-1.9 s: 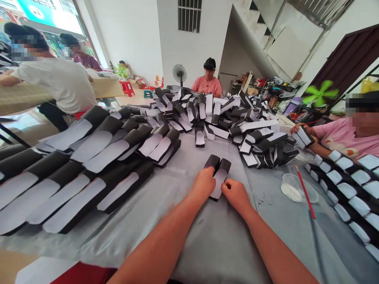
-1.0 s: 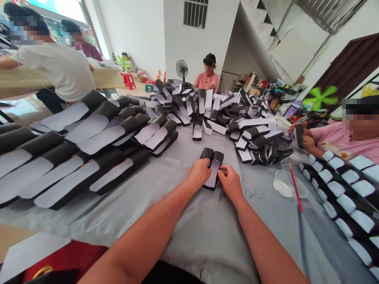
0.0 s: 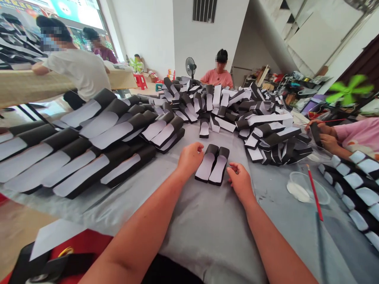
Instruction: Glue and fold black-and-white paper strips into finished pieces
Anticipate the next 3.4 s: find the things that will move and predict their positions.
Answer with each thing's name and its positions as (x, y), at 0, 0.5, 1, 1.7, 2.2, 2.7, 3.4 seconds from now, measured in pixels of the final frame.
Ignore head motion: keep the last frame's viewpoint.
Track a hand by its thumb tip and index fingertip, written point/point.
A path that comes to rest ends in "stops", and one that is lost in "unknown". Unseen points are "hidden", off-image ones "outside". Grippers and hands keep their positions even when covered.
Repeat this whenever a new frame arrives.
joined pair of black-and-white paper slippers: (213, 165) (213, 165) (214, 163) (224, 163) (222, 163) (221, 128) hidden
left hand: (201, 153)/(203, 149) (197, 180)/(210, 158) (201, 183)/(212, 165) (210, 182)/(218, 170) (207, 157)/(209, 148) (196, 142)/(199, 144) (199, 147)/(200, 147)
right hand: (228, 167)/(227, 164) (232, 168)/(229, 165) (221, 182)/(214, 179) (227, 183)/(220, 180) (220, 181)/(215, 173) (219, 143)/(216, 144) (229, 106)/(231, 100)

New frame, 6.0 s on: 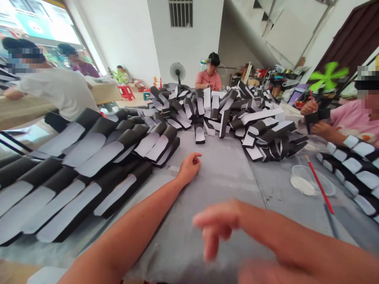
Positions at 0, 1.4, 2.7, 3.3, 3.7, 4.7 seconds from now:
black-and-white paper slipper: (200, 133) (196, 126) (237, 150) (237, 150) (236, 151) (234, 157)
black-and-white paper slipper: (224, 124) (224, 124) (226, 121) (222, 121) (216, 136) (219, 155)
left hand: (200, 164)/(202, 156) (198, 140)/(198, 139) (219, 135)/(216, 131) (217, 134)/(213, 128) (209, 148)/(210, 146) (220, 172)/(224, 163)
right hand: (235, 269)/(221, 245) (223, 188)/(222, 191) (238, 173)/(233, 165) (237, 174)/(231, 166) (237, 174)/(231, 168) (237, 171)/(233, 162)

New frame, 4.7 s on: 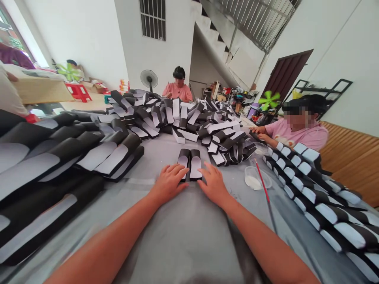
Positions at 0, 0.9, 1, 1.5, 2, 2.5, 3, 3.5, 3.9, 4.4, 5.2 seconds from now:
red glue brush: (262, 180) (264, 175) (261, 170) (258, 135) (218, 151) (212, 157) (214, 156) (214, 155) (216, 155) (216, 154) (277, 147)
left hand: (185, 181)/(189, 171) (190, 182)/(190, 173) (190, 182)/(190, 174) (187, 184)/(189, 173) (173, 174)/(176, 166) (179, 175)/(179, 162) (179, 175)/(178, 162) (180, 175)/(178, 161) (180, 175)/(178, 161) (179, 174)/(177, 161) (175, 173)/(180, 172)
right hand: (201, 178)/(197, 169) (261, 168)/(255, 169) (262, 166)/(255, 161) (245, 133)/(240, 136) (214, 144)/(213, 153) (211, 149)/(211, 158) (210, 155)/(210, 157) (211, 157)/(210, 157) (211, 157)/(211, 157) (210, 157)/(210, 157) (269, 139)/(263, 140)

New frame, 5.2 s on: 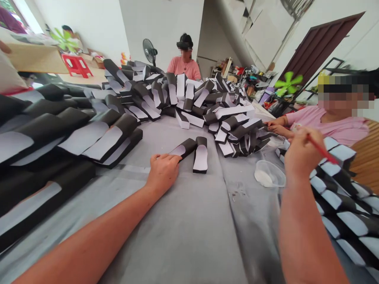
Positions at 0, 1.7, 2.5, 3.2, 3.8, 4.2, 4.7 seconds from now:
black-and-white paper slipper: (181, 151) (176, 151) (181, 154) (184, 157) stops
red glue brush: (314, 144) (271, 180) stops
left hand: (176, 164)/(182, 162) (173, 167)/(180, 162) (167, 159)/(173, 153) (187, 178)/(188, 170) (186, 178)/(187, 180) (186, 179)/(188, 181) (187, 178)/(187, 174)
right hand: (302, 132)/(292, 134) (276, 167)/(269, 160) (196, 170)/(195, 170) (196, 175)/(192, 171) (195, 174)/(191, 176) (195, 176)/(190, 178) (191, 183)/(186, 182)

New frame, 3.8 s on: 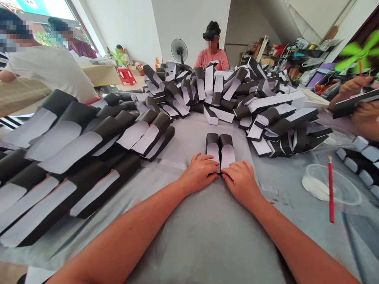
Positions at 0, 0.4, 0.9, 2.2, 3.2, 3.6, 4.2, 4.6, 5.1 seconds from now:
black-and-white paper slipper: (227, 153) (228, 154) (229, 157) (226, 181) (223, 188) (221, 184) (221, 157) (231, 141) (223, 144)
black-and-white paper slipper: (213, 152) (213, 153) (214, 155) (225, 164) (224, 166) (223, 162) (218, 142) (247, 144) (241, 147)
left hand: (215, 174)/(216, 176) (215, 176)/(217, 178) (217, 175)/(216, 171) (209, 169)/(220, 164) (220, 175)/(216, 180) (216, 171)/(214, 176) (210, 154)/(210, 158) (239, 145)/(240, 147) (233, 144)/(244, 150)
right hand: (224, 172)/(220, 173) (224, 173)/(219, 175) (221, 180)/(216, 179) (233, 168)/(227, 166) (230, 171)/(226, 179) (225, 169)/(223, 172) (261, 149)/(248, 145) (246, 157)/(249, 143) (240, 158)/(244, 146)

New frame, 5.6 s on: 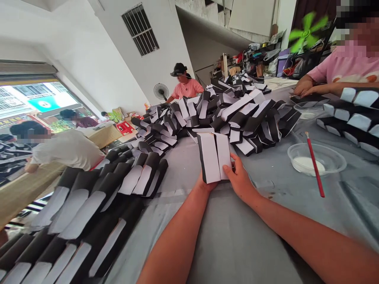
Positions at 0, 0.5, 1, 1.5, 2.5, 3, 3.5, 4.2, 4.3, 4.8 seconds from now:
right hand: (225, 165)/(227, 154) (226, 165)/(227, 154) (226, 165)/(228, 154) (226, 165)/(228, 154) (226, 166)/(228, 154) (225, 166)/(228, 154) (224, 166)/(229, 150) (224, 167)/(225, 151) (224, 167)/(225, 151) (225, 156)/(225, 142)

